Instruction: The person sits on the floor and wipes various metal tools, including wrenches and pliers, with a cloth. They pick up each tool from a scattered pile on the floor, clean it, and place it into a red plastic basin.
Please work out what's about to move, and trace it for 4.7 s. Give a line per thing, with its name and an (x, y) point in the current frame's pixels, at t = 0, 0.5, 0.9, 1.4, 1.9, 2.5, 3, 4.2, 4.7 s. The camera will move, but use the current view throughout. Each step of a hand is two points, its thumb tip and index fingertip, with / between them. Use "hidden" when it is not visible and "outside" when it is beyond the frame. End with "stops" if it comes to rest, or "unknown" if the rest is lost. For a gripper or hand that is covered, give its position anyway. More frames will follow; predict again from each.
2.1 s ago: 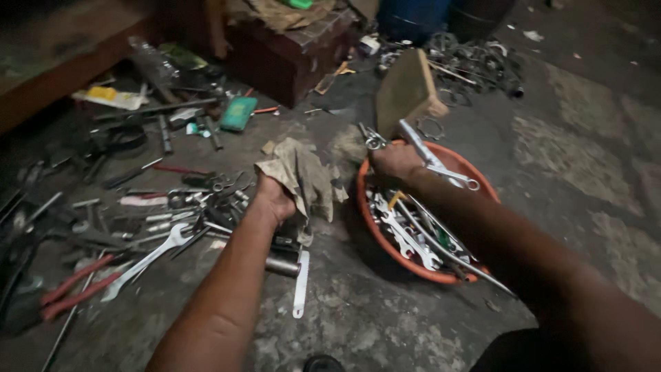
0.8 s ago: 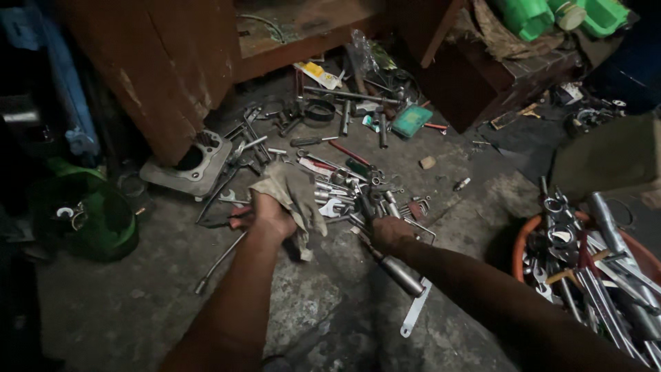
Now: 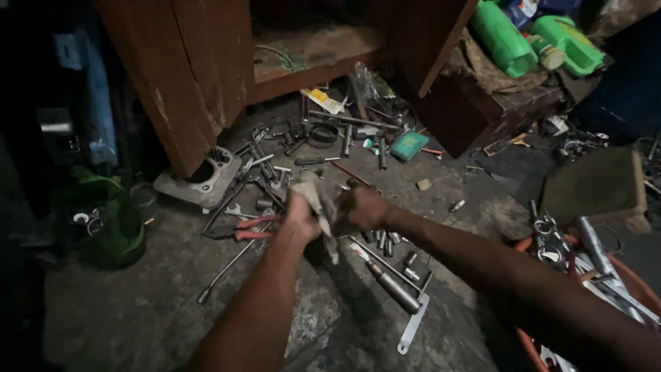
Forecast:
dirty beige cloth: (318, 205) (339, 202) (352, 205) (339, 197) (361, 203) (352, 185) (354, 183) (437, 194) (485, 237)
thin T-handle key: (345, 200) (390, 199) (394, 220) (377, 201) (385, 178) (367, 198) (373, 187) (498, 184) (612, 278)
left hand: (307, 172)/(327, 180) (329, 168)/(348, 176) (358, 181)/(365, 188) (335, 180)/(346, 179) (358, 183)/(368, 181) (345, 173)/(356, 166) (347, 173)/(352, 172) (430, 171)/(434, 176) (483, 210)/(496, 213)
right hand: (343, 217)/(338, 207) (392, 211)/(393, 196) (399, 231)/(396, 217) (373, 219)/(375, 203) (376, 187)/(373, 182) (360, 208)/(367, 207) (360, 191)/(364, 187) (511, 166)/(507, 196) (625, 264)/(624, 280)

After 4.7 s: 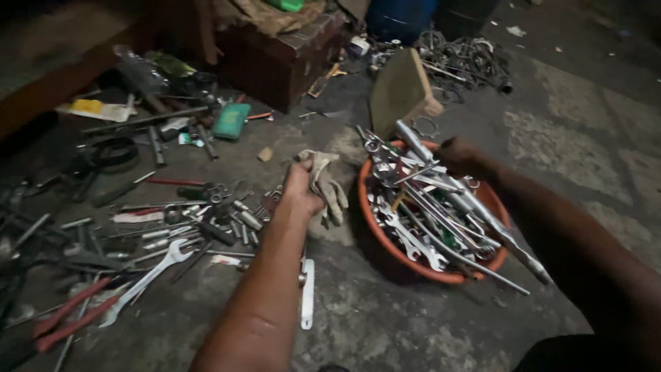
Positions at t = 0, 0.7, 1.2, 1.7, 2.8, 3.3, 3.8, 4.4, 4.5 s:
dirty beige cloth: (324, 184) (291, 175) (185, 225) (162, 247) (180, 237) (159, 238) (145, 221) (176, 214) (183, 220)
small chrome socket tool: hidden hidden hidden (252, 228) (195, 212) (188, 213) (173, 207) (215, 207) (216, 206)
left hand: (312, 158)/(323, 156) (261, 152)/(285, 148) (148, 205)/(173, 191) (133, 225)/(159, 217) (172, 213)/(187, 210) (131, 213)/(149, 209) (128, 199)/(149, 199) (156, 195)/(173, 188) (155, 194)/(176, 188)
right hand: (432, 150)/(437, 163) (378, 188)/(382, 182) (290, 247)/(279, 245) (254, 237)/(256, 234) (190, 233)/(177, 213) (203, 213)/(191, 207) (174, 210)/(194, 213) (209, 210)/(213, 206) (201, 194)/(216, 203)

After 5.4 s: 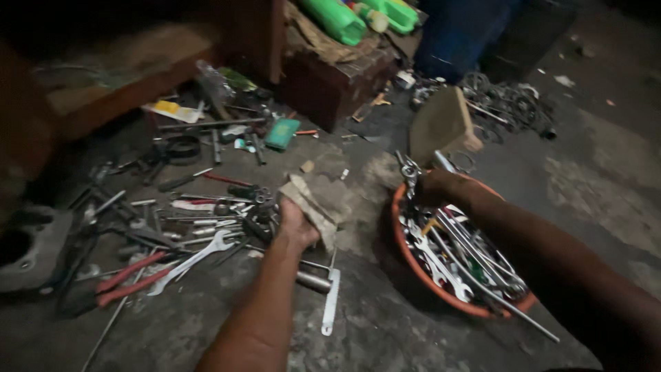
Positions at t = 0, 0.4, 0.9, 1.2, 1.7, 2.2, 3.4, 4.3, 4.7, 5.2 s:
dirty beige cloth: (317, 199) (360, 211) (263, 222) (206, 233) (195, 234) (198, 235) (228, 241) (189, 223) (208, 218) (204, 220)
steel Y-shaped socket wrench: hidden hidden hidden hidden (276, 223) (271, 219) (252, 228) (234, 214) (233, 223) (230, 213)
left hand: (295, 176)/(323, 171) (334, 180)/(364, 182) (239, 190)/(267, 191) (172, 207)/(204, 200) (160, 216)/(185, 206) (173, 214)/(193, 209) (217, 214)/(222, 224) (175, 206)/(189, 204) (196, 201)/(207, 184) (181, 187)/(217, 209)
right hand: (415, 200)/(421, 199) (434, 216)/(435, 217) (346, 222)/(341, 220) (310, 245)/(306, 243) (285, 236)/(284, 229) (270, 228)/(270, 210) (255, 241)/(250, 226) (238, 213)/(233, 203) (226, 209)/(254, 228) (232, 219)/(226, 215)

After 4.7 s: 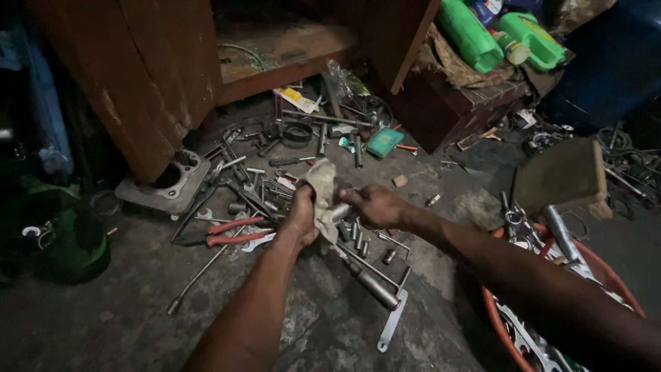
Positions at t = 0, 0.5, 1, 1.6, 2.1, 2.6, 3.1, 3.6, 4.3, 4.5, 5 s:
dirty beige cloth: (323, 196) (319, 197) (306, 205) (424, 216) (443, 222) (341, 196) (271, 197) (284, 206) (309, 201) (305, 193) (332, 176)
steel Y-shaped socket wrench: (343, 208) (345, 198) (396, 178) (508, 240) (527, 249) hidden hidden hidden hidden hidden hidden
dark Y-shaped socket wrench: hidden hidden hidden hidden hidden hidden (338, 216) (336, 205) (333, 195) (331, 183) (349, 181)
left hand: (320, 179)/(331, 167) (310, 164)/(331, 191) (281, 179)/(309, 187) (408, 189)/(434, 192) (422, 190)/(443, 201) (320, 178)/(329, 181) (250, 192)/(263, 182) (272, 193)/(286, 183) (307, 183)/(320, 181) (305, 176)/(325, 178) (310, 162)/(330, 159)
right hand: (343, 193)/(358, 218) (346, 204)/(340, 199) (399, 183)/(391, 172) (508, 239)/(509, 236) (525, 245)/(534, 242) (408, 221)/(402, 215) (348, 225)/(347, 214) (328, 206)/(329, 200) (329, 202)/(326, 179) (329, 192)/(324, 171) (345, 188)/(337, 158)

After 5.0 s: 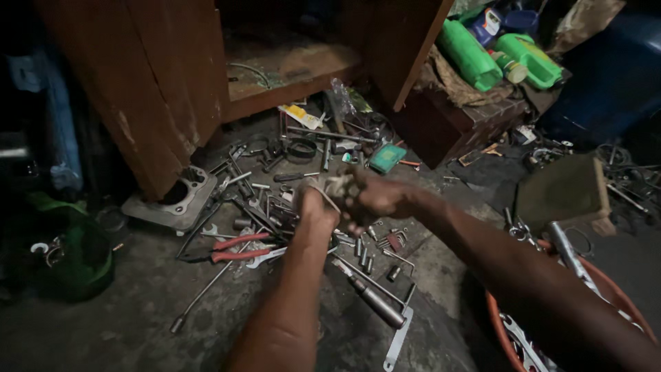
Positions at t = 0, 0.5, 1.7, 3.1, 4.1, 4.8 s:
dirty beige cloth: (333, 192) (334, 215) (344, 214) (331, 228) (336, 234) (453, 245)
dark Y-shaped socket wrench: (349, 198) (354, 181) (361, 196) (345, 200) (434, 204) (536, 259)
left hand: (310, 178)/(331, 176) (306, 190)/(334, 198) (345, 197)/(351, 198) (334, 196)/(331, 206) (333, 212)/(346, 217) (448, 229)/(456, 225)
right hand: (345, 206)/(337, 176) (359, 187)/(349, 176) (344, 198)/(358, 186) (338, 194)/(340, 201) (425, 199)/(421, 206) (537, 261)/(530, 255)

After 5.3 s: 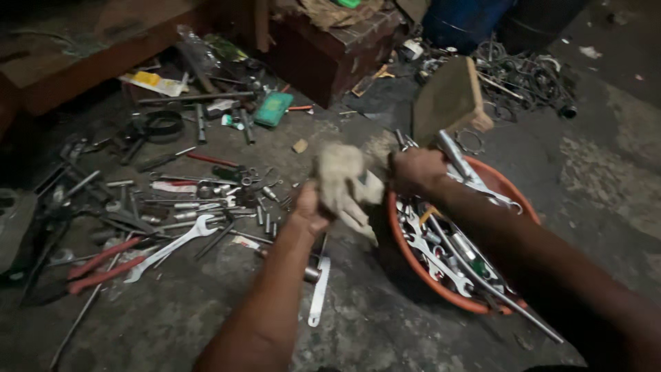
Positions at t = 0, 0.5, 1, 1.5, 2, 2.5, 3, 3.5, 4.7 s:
dirty beige cloth: (345, 184) (151, 205) (90, 204) (105, 234) (231, 203) (219, 240) (216, 188) (206, 197) (150, 204)
black T-handle wrench: (229, 221) (223, 221) (217, 221) (207, 207) (258, 161) (312, 148) (222, 152) (234, 187) (473, 181)
left hand: (320, 166)/(341, 164) (174, 182)/(193, 172) (105, 188)/(125, 176) (124, 199)/(148, 192) (250, 172)/(269, 174) (225, 194)/(245, 197) (234, 155)/(253, 154) (212, 172)/(231, 172) (353, 153)/(355, 153)
right hand: (400, 178)/(401, 173) (281, 201)/(279, 191) (221, 217)/(231, 208) (213, 197)/(216, 192) (263, 159)/(272, 165) (318, 132)/(316, 127) (235, 177)/(228, 148) (263, 195)/(254, 183) (465, 172)/(466, 174)

